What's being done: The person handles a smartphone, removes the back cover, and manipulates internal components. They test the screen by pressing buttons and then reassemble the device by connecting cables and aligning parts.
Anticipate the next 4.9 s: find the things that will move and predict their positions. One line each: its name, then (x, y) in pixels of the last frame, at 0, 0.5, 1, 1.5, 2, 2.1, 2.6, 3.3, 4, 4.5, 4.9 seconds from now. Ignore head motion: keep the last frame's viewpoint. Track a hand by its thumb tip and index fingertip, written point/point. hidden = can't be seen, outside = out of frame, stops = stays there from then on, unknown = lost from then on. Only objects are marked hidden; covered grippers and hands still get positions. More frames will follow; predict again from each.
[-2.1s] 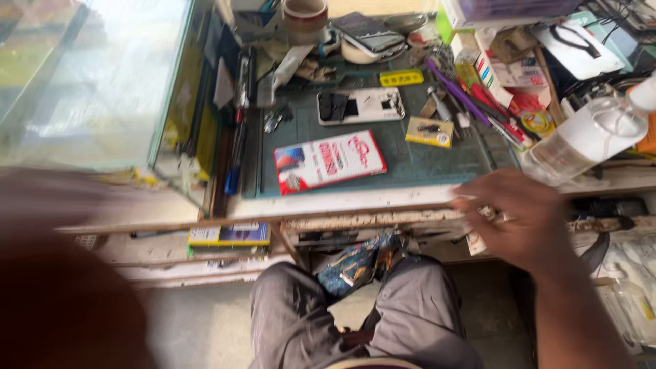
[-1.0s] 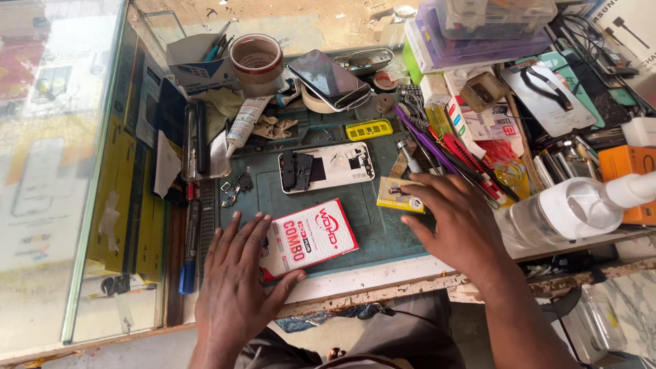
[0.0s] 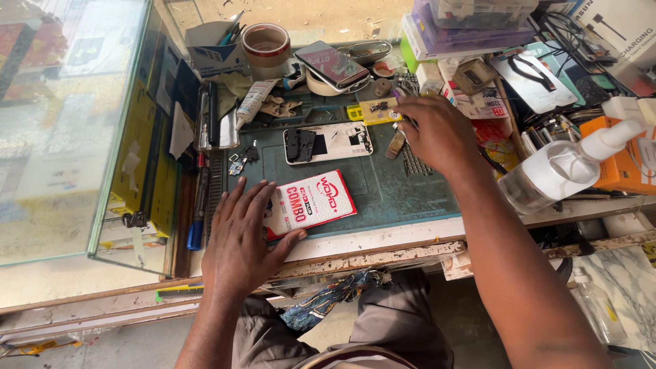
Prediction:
red and white COMBO screen sleeve: (301, 205) (303, 204) (296, 209) (305, 219) (318, 183) (310, 185) (291, 174) (240, 181) (188, 154) (28, 100) (16, 166)
smartphone with DELTA EDGE screen film: hidden hidden hidden hidden hidden hidden hidden (335, 210) (359, 191) (376, 186) (364, 190)
left hand: (302, 233)/(269, 184) (304, 234)/(272, 185) (300, 244)/(285, 184) (302, 254)/(296, 189) (308, 217)/(239, 137) (294, 194)/(264, 137) (294, 158)/(288, 109) (206, 160)/(224, 121) (151, 138)/(165, 96) outside outside
right hand: (401, 127)/(400, 114) (423, 147)/(428, 137) (339, 212)/(351, 199) (356, 211)/(363, 203) (383, 199)/(384, 172) (374, 202)/(370, 178) (361, 211)/(344, 200) (364, 220)/(356, 211) (401, 209)/(394, 199) (413, 207)/(409, 195) (402, 206)/(399, 195)

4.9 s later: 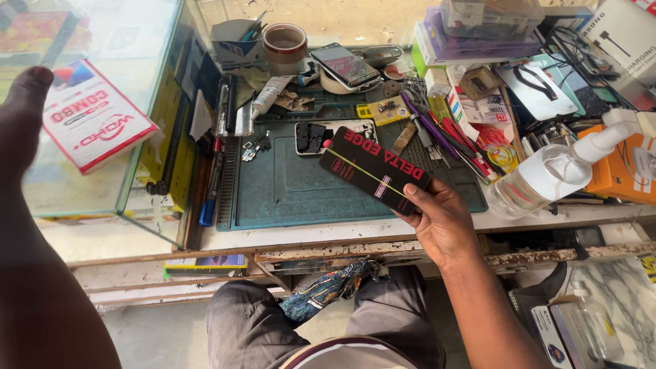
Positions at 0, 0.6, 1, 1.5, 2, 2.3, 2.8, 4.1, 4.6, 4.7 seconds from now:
smartphone with DELTA EDGE screen film: (375, 171) (376, 193) (368, 177) (370, 157) (341, 180) (356, 215) (367, 256) (354, 247) (353, 263) (353, 262)
left hand: (62, 69)/(49, 58) (367, 226)/(391, 157) (373, 210)/(384, 145) (378, 178)/(373, 141) (309, 156)/(362, 142) (323, 182)/(386, 186) (351, 221)/(401, 254) (308, 292)/(353, 214) (322, 261)/(340, 227) (323, 261)/(339, 217)
right hand: (410, 188)/(407, 179) (409, 189)/(399, 181) (430, 156)/(401, 166) (449, 137)/(398, 145) (427, 171)/(409, 153) (402, 184)/(391, 162) (380, 214)/(373, 210) (396, 239)/(382, 230) (386, 272)/(367, 266) (386, 273)/(366, 266)

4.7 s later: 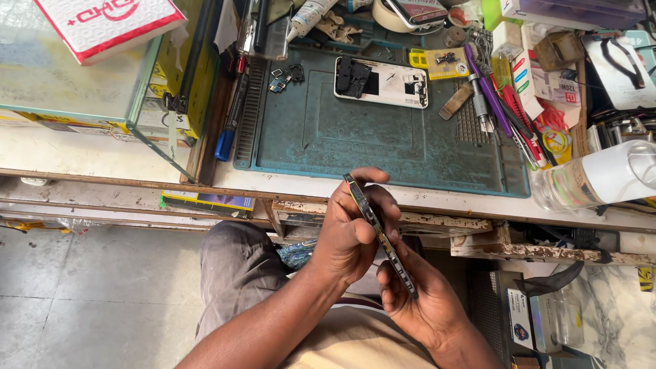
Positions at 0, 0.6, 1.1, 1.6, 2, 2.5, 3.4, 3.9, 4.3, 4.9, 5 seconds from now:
smartphone with DELTA EDGE screen film: (380, 235) (383, 230) (389, 229) (389, 230) (388, 228) (405, 190) (373, 127) (373, 129) (372, 136) (365, 133) (364, 134)
left hand: (359, 233)/(378, 182) (390, 201)/(381, 178) (403, 203)/(391, 178) (405, 203)/(395, 175) (407, 197)/(395, 172) (391, 130)/(406, 133) (338, 90)/(400, 90) (335, 96)/(393, 106) (321, 100)/(394, 104) (311, 102)/(387, 105) (314, 103)/(387, 107)
right hand: (408, 250)/(387, 238) (420, 252)/(409, 238) (416, 237)/(411, 224) (416, 240)/(413, 227) (418, 234)/(412, 220) (426, 208)/(430, 186) (401, 140)/(399, 127) (384, 199)/(387, 170) (428, 162)/(423, 104) (401, 195)/(390, 136) (396, 198)/(386, 138)

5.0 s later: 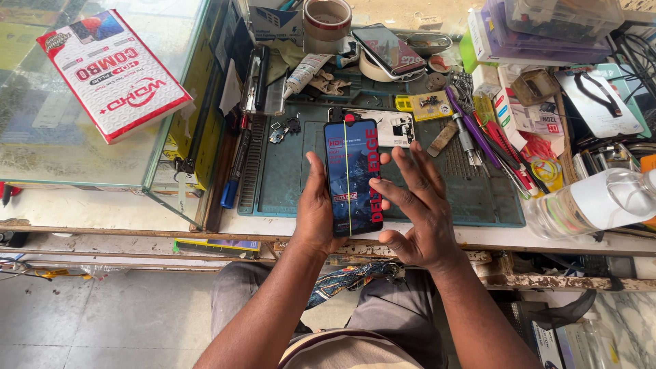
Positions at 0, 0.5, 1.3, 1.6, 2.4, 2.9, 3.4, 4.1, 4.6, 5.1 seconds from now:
right hand: (383, 237)/(373, 180) (383, 238)/(374, 181) (362, 253)/(365, 200) (359, 249)/(365, 188) (364, 255)/(358, 197) (378, 260)/(368, 204) (379, 250)/(374, 195) (378, 209)/(383, 170) (361, 246)/(352, 214) (369, 248)/(358, 210)

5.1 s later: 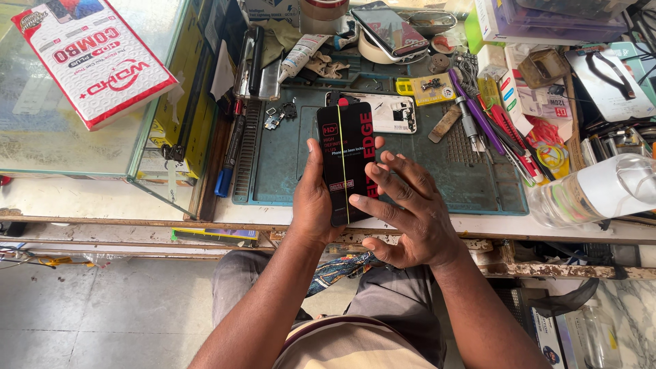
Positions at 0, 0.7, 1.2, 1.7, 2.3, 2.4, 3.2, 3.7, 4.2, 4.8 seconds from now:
right hand: (365, 241)/(354, 201) (354, 236)/(359, 164) (361, 235)/(357, 171) (361, 242)/(347, 179) (360, 248)/(343, 185) (363, 247)/(346, 185) (365, 251)/(348, 194) (386, 222)/(379, 192) (354, 213)/(379, 153) (359, 215)/(388, 146)

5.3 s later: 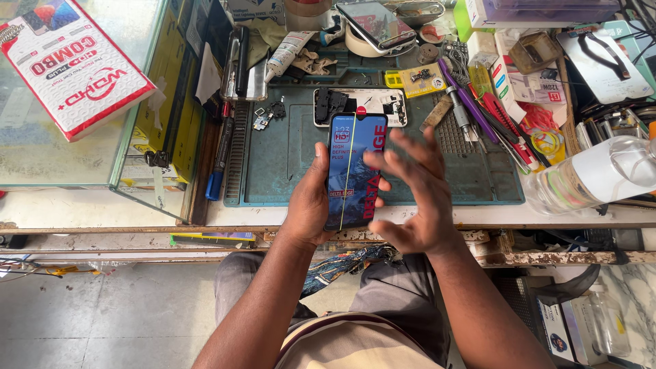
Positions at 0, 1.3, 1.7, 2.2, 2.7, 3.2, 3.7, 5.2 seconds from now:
smartphone with DELTA EDGE screen film: (355, 171) (346, 165) (346, 164) (343, 163) (339, 161) stops
left hand: (314, 146)/(373, 155) (304, 144)/(353, 143) (303, 143)/(359, 144) (301, 142)/(359, 136) (297, 143)/(351, 139) stops
right hand: (369, 225)/(387, 149) (349, 238)/(346, 186) (355, 210)/(372, 181) (360, 206)/(374, 173) (353, 230)/(362, 202) (358, 206)/(364, 168) (360, 202)/(359, 179) (366, 212)/(364, 204)

